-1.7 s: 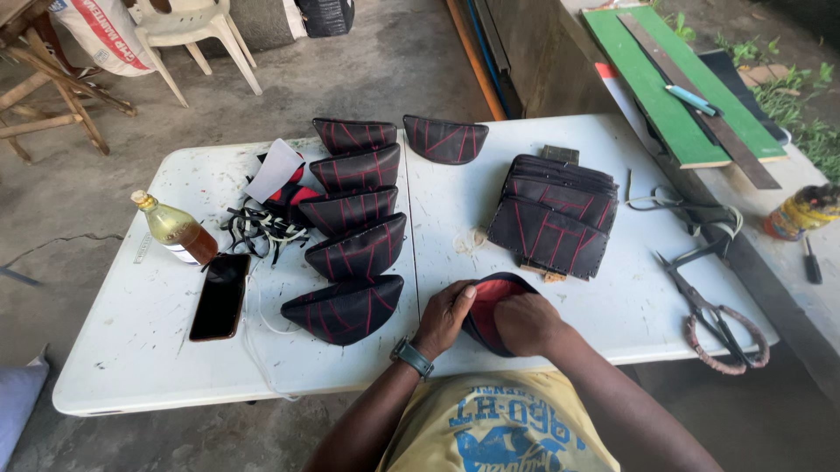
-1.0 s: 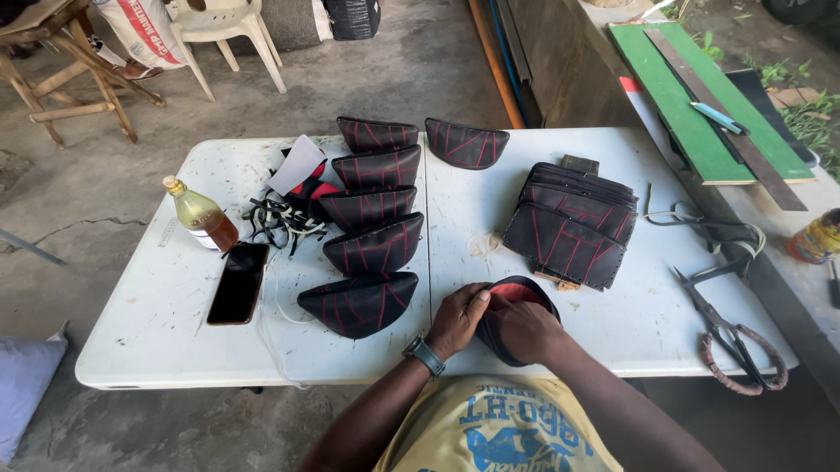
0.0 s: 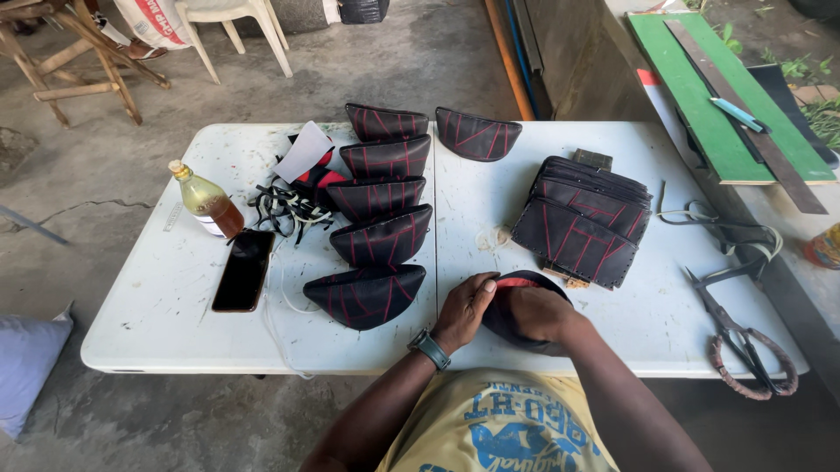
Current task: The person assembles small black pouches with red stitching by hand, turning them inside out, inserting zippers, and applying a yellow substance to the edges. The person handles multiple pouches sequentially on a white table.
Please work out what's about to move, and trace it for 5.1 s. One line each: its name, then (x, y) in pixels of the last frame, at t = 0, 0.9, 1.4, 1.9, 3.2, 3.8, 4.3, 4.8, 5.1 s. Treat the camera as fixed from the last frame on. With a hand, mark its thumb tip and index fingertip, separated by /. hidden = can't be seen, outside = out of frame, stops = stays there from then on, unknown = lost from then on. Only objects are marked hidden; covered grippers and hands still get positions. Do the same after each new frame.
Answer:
right hand: (523, 321)/(522, 320) (518, 317)/(517, 323) (512, 319)/(510, 320) (514, 325)/(510, 326) (511, 324)/(508, 323) (510, 323)/(506, 320) (512, 324)/(508, 324) (507, 320)/(500, 309) (507, 322)/(501, 314)

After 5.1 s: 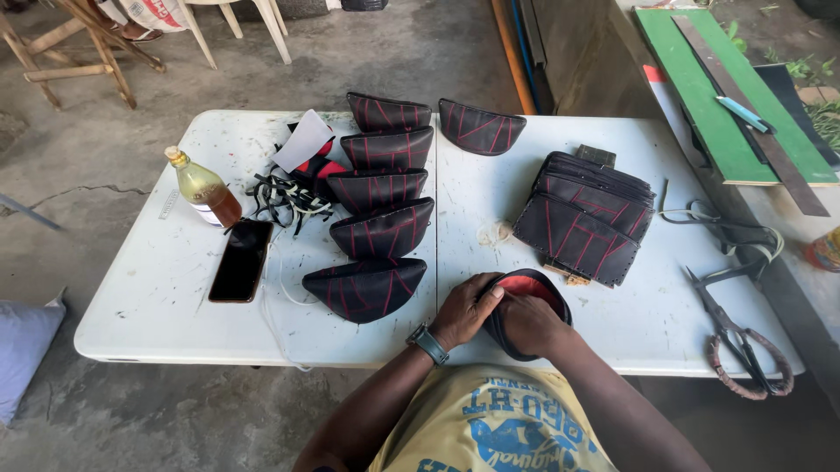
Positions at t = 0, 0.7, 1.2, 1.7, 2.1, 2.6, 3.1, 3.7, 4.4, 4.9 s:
black pouch with red stitching and red lining: (526, 312) (528, 312) (524, 311) (524, 309) (530, 314) (536, 289) (545, 294) (519, 287) (524, 364) (522, 358)
left hand: (500, 288)/(503, 275) (502, 288)/(505, 276) (501, 286)/(504, 275) (488, 282)/(491, 266) (507, 300)/(507, 274) (520, 274)/(511, 210) (493, 239)/(528, 242) (530, 294)/(519, 256) (506, 405)/(540, 334) (508, 393)/(520, 351)
right hand: (508, 319)/(502, 311) (510, 319)/(503, 314) (524, 329)/(528, 333) (524, 314)/(509, 302) (518, 318)/(503, 298) (530, 301)/(522, 259) (576, 283)/(556, 248) (538, 287)/(527, 284) (545, 398)/(530, 376) (520, 387)/(520, 370)

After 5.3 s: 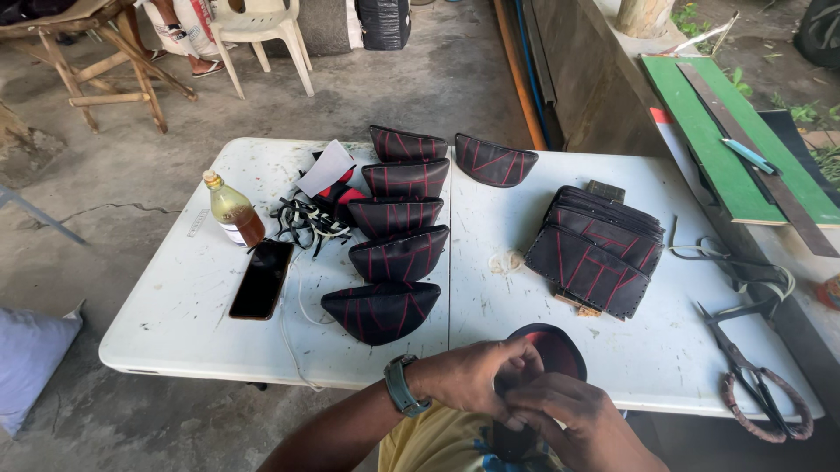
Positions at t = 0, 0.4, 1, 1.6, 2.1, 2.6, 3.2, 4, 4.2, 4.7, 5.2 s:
black pouch with red stitching and red lining: (538, 378) (536, 384) (550, 378) (554, 385) (554, 385) (522, 364) stops
left hand: (516, 433)/(539, 371) (502, 449)/(536, 389) (547, 433)/(545, 345) (555, 408)/(551, 348) (550, 398)/(549, 346) (520, 343)/(536, 305) (543, 323)/(545, 303) (541, 311)/(545, 305) (542, 313)/(542, 306) (535, 298)/(546, 296) (536, 301)/(532, 302)
right hand: (521, 420)/(513, 397) (521, 411)/(527, 401) (574, 359)/(573, 349) (577, 357)/(575, 346) (576, 355)/(573, 345) (561, 331)/(557, 316) (553, 316)/(551, 302) (555, 312)/(555, 303) (554, 308)/(552, 300) (540, 312)/(546, 296) (542, 311)/(548, 300)

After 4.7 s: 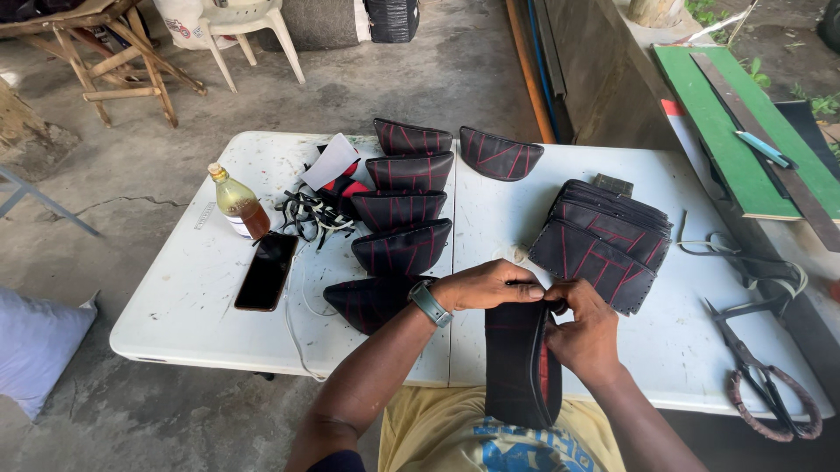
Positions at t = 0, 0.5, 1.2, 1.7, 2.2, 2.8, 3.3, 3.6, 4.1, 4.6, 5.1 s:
black pouch with red stitching and red lining: (522, 362) (520, 360) (522, 362) (517, 338) (518, 339) (525, 321) (526, 357) (494, 328) (514, 362) (479, 270) (478, 237)
left hand: (538, 295)/(550, 292) (539, 298)/(535, 298) (542, 307)/(546, 308) (532, 321)/(533, 266) (519, 286)/(514, 286) (552, 284)/(557, 256) (562, 300)/(546, 303) (510, 256)/(513, 264) (531, 283)/(541, 298) (461, 227)/(463, 213) (441, 213)/(434, 191)
right hand: (542, 309)/(549, 293) (545, 308)/(551, 296) (556, 313)/(565, 302) (558, 289)/(570, 285) (543, 284)/(557, 282) (573, 292)/(602, 288) (573, 294)/(596, 299) (546, 406)/(573, 392) (564, 340)/(572, 343) (626, 444)/(647, 412) (620, 357)/(662, 325)

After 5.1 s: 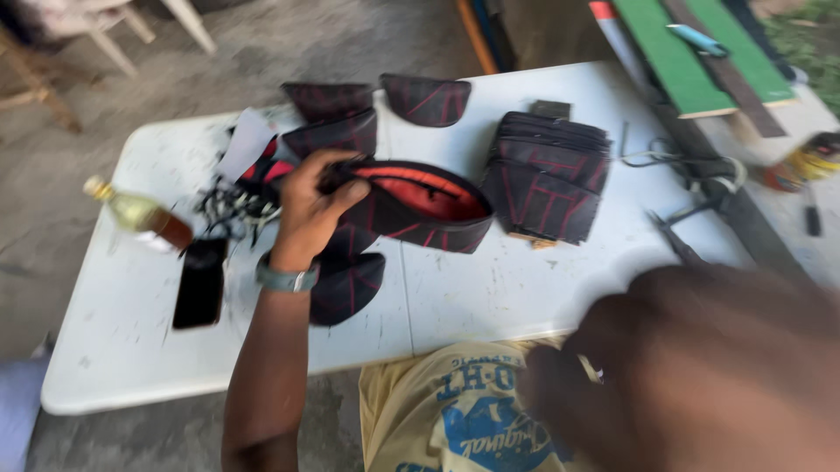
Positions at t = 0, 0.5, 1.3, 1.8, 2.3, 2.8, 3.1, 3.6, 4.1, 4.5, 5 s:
black pouch with red stitching and red lining: (415, 206) (456, 299) (462, 261) (478, 245) (474, 246) (473, 246) (473, 247) (473, 246) (456, 131) (440, 152) (425, 150)
left hand: (368, 187)/(359, 162) (421, 307)/(415, 269) (429, 315)/(423, 299) (450, 347)/(444, 336) (451, 346)/(445, 335) (451, 346)/(444, 336) (451, 345)/(444, 336) (451, 344)/(444, 335) (453, 347)/(449, 338) (458, 353)/(451, 339) (461, 349)/(452, 336)
right hand: (564, 325)/(603, 287) (496, 269)/(461, 265) (502, 287)/(484, 263) (510, 275)/(498, 254) (508, 277)/(493, 262) (507, 277)/(491, 261) (507, 276)/(492, 260) (506, 278)/(491, 260) (487, 168)/(499, 118) (473, 172)/(467, 131) (507, 117)/(503, 103)

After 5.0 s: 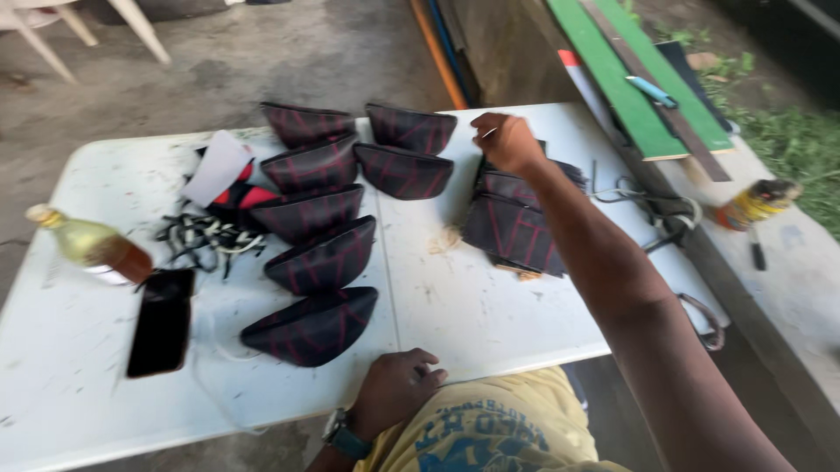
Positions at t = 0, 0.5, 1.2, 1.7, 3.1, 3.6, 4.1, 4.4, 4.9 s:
flat black zippered pouch with red stitching: (525, 178) (525, 178) (519, 169) (524, 171) (501, 239) (470, 288) (444, 324) (431, 312) (511, 292)
left hand: (443, 375)/(433, 362) (507, 342)/(508, 300) (521, 316)/(517, 263) (521, 316)/(513, 267) (472, 244)/(461, 207) (444, 262)/(435, 228) (440, 281)/(433, 249) (424, 266)/(414, 239) (464, 284)/(460, 269)
right hand: (478, 140)/(474, 127) (548, 167)/(549, 165) (546, 170)/(544, 164) (564, 172)/(551, 166) (535, 267)/(541, 252) (507, 271)/(502, 260) (499, 297)/(503, 291) (545, 375)/(520, 346) (500, 316)/(521, 262)

